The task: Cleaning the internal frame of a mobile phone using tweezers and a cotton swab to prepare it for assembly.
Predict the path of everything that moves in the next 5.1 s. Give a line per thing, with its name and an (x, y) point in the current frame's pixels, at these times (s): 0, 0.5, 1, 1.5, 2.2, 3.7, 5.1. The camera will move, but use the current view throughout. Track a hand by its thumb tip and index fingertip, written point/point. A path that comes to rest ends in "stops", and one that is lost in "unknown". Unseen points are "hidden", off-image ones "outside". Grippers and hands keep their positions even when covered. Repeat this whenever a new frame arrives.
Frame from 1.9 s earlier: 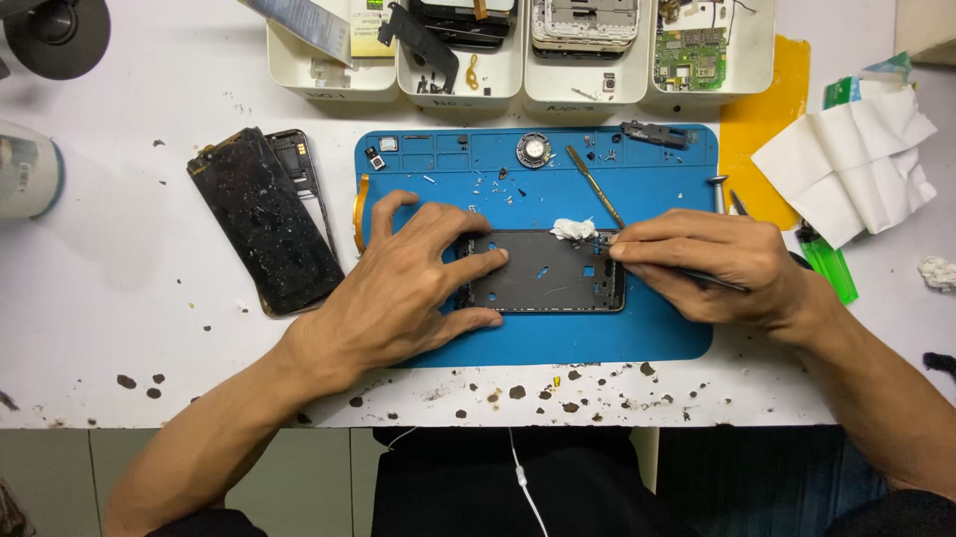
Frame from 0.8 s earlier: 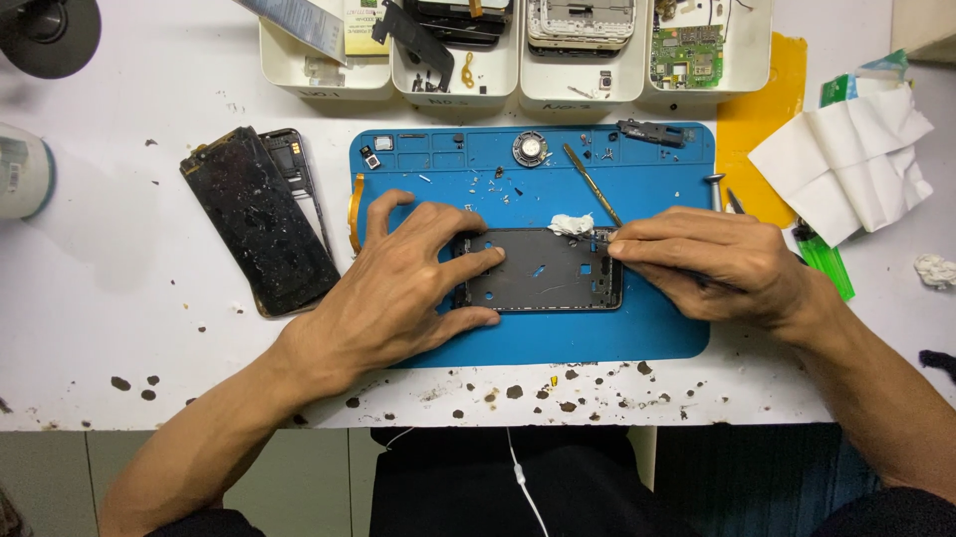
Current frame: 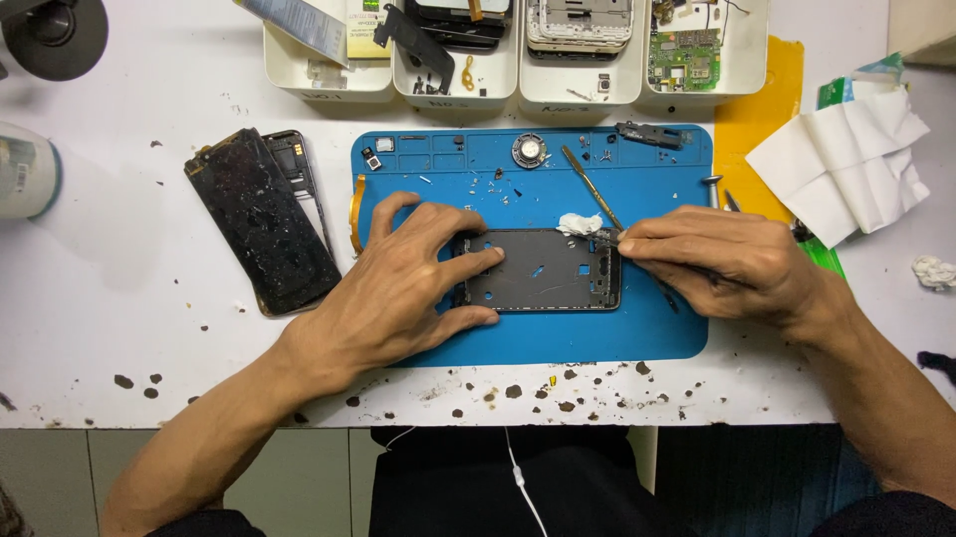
black metal tweezers: (677, 260) (675, 261) (707, 257) (701, 257) (654, 258) (561, 249) (561, 243)
small white cleaning wad: (580, 224) (579, 224) (610, 223) (603, 222) (557, 223) (478, 223) (482, 224)
right hand: (637, 265)/(629, 245) (633, 265)/(626, 246) (673, 264)/(663, 242) (666, 265)/(657, 240) (617, 254)/(604, 239) (536, 253)/(519, 238) (536, 248)/(519, 234)

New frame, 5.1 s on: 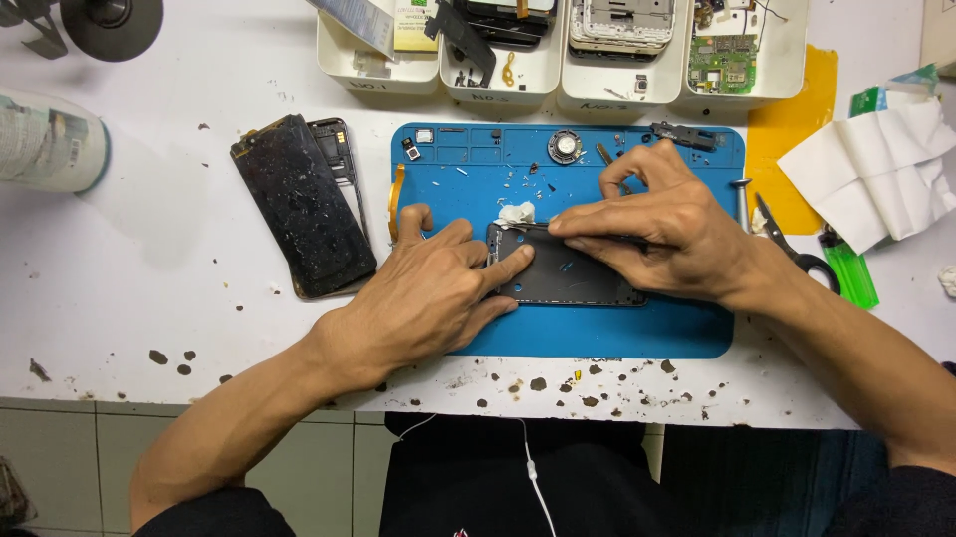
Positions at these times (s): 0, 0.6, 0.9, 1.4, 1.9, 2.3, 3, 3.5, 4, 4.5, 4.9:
black metal tweezers: (595, 236) (586, 231) (585, 230) (643, 241) (615, 243) (693, 244) (689, 243) (650, 243) (732, 241) (742, 243) (716, 246)
small white cleaning wad: (517, 215) (507, 214) (505, 213) (559, 215) (533, 216) (607, 216) (604, 216) (566, 216) (639, 216) (651, 216) (625, 217)
right hand: (569, 240)/(554, 226) (563, 242)/(547, 220) (557, 242)/(543, 219) (618, 248)/(607, 226) (587, 252)/(575, 229) (669, 248)/(664, 230) (666, 253)/(660, 229) (622, 250)/(613, 226) (703, 254)/(701, 225) (717, 252)/(712, 229) (688, 256)/(682, 230)

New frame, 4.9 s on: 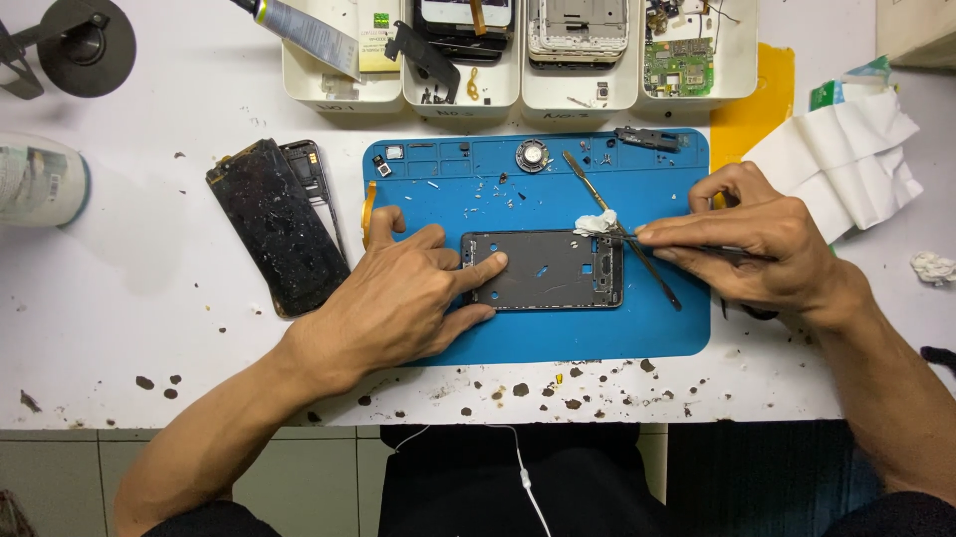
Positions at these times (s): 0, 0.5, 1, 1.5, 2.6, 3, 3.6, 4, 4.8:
black metal tweezers: (683, 246) (699, 240) (701, 240) (700, 241) (698, 244) (685, 244) (693, 244) (676, 248) (677, 246)

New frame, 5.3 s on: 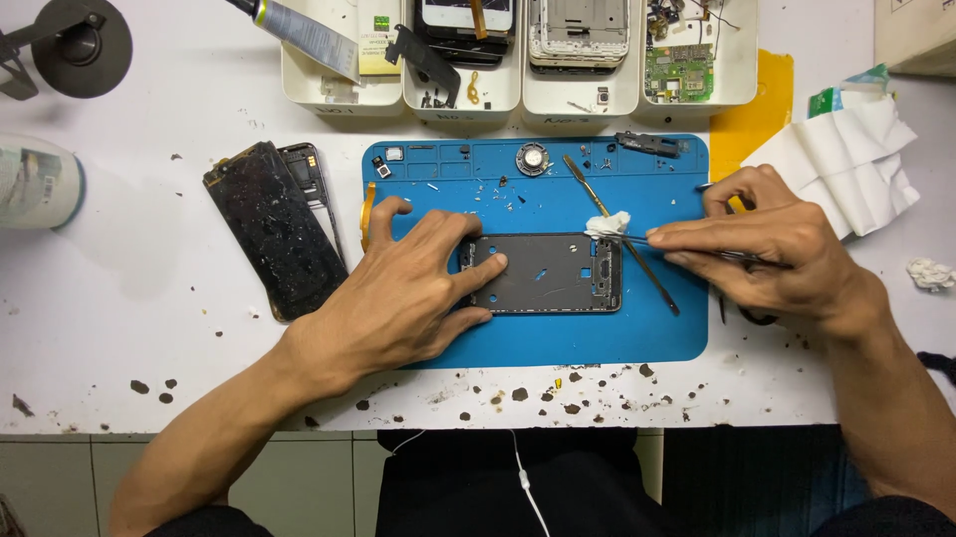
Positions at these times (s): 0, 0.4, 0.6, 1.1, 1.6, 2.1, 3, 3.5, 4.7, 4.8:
black metal tweezers: (696, 249) (689, 249) (705, 247) (710, 247) (705, 246) (688, 249) (652, 248) (651, 249) (668, 241) (643, 244)
small white cleaning wad: (606, 225) (599, 226) (613, 224) (619, 222) (612, 222) (597, 224) (562, 224) (561, 224) (576, 219) (551, 220)
right hand: (670, 263)/(660, 235) (663, 259)/(653, 237) (681, 261)/(671, 233) (686, 257)/(676, 231) (683, 260)/(673, 232) (664, 262)/(653, 234) (627, 258)/(614, 230) (624, 258)/(610, 230) (646, 254)/(631, 224) (617, 256)/(604, 228)

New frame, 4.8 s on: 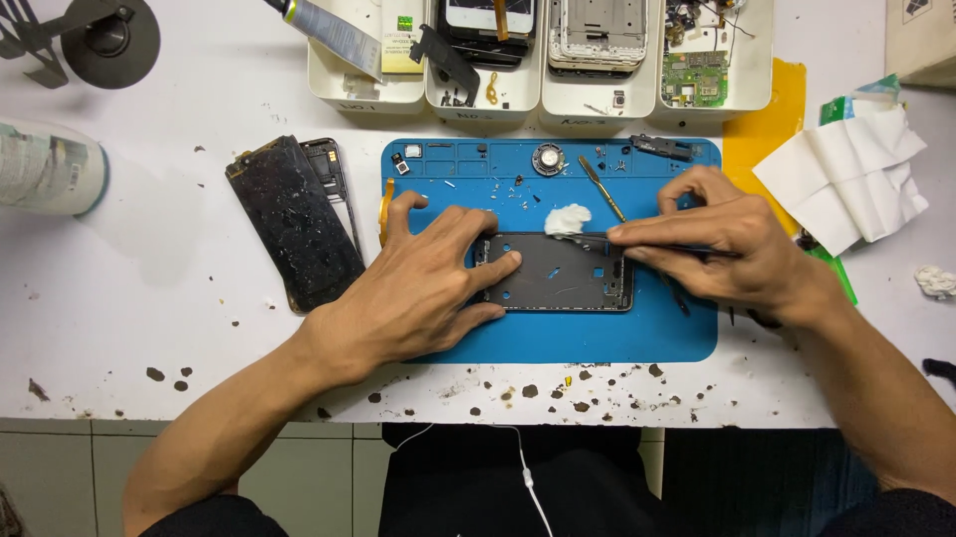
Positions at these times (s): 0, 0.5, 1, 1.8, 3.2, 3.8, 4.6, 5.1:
black metal tweezers: (657, 245) (663, 245) (697, 243) (745, 245) (686, 274) (711, 266) (708, 269) (699, 275)
small white cleaning wad: (566, 219) (572, 219) (603, 218) (638, 232) (594, 260) (597, 261) (597, 274) (593, 269)
left hand: (498, 313)/(514, 255) (496, 315)/(514, 256) (498, 311)/(513, 256) (496, 313)/(516, 256) (574, 278)/(582, 259) (588, 295)/(592, 250) (586, 273)/(589, 256) (585, 282)/(583, 252)
right hand: (631, 256)/(619, 228) (639, 257)/(624, 230) (676, 262)/(664, 232) (710, 251)/(704, 222) (669, 300)/(653, 265) (689, 288)/(673, 259) (688, 290)/(674, 259) (679, 296)/(661, 262)

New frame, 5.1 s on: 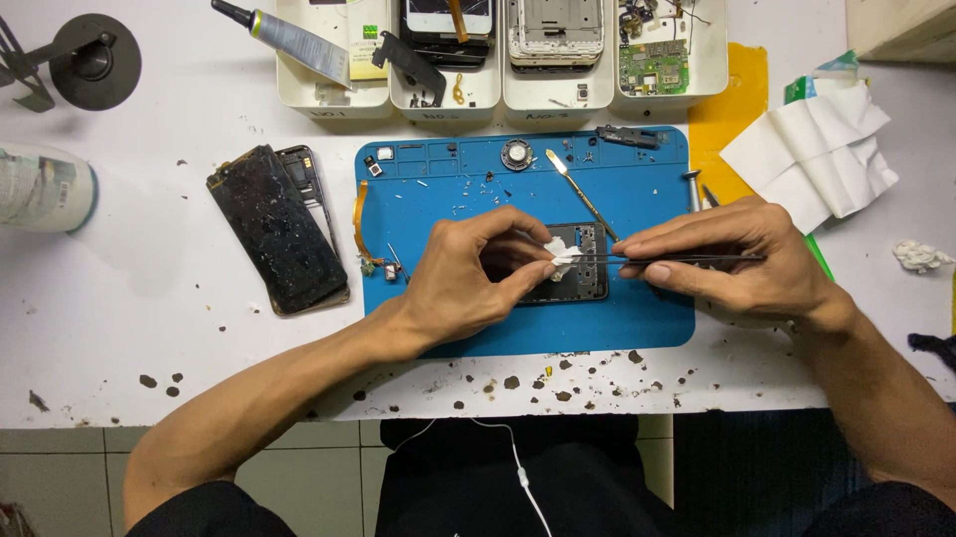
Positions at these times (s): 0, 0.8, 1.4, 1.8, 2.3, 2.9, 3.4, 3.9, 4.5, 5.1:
black metal tweezers: (663, 258) (659, 271) (744, 262) (710, 259) (744, 247) (709, 224) (699, 224) (696, 229) (689, 231) (686, 236)
small white cleaning wad: (560, 258) (564, 255) (631, 246) (623, 242) (623, 243) (618, 237) (620, 239) (620, 238) (616, 237) (612, 239)
left hand: (553, 271)/(549, 242) (555, 270)/(554, 240) (539, 262)/(547, 246) (511, 314)/(513, 229) (606, 270)/(611, 200) (605, 275)/(586, 195) (504, 324)/(501, 229) stops
right hand: (646, 280)/(626, 248) (636, 290)/(615, 260) (704, 268)/(696, 252) (674, 257)/(660, 247) (699, 238)/(692, 233) (672, 229)/(662, 207) (666, 236)/(656, 215) (667, 247)/(655, 218) (661, 245)/(652, 220) (657, 249)/(646, 226)

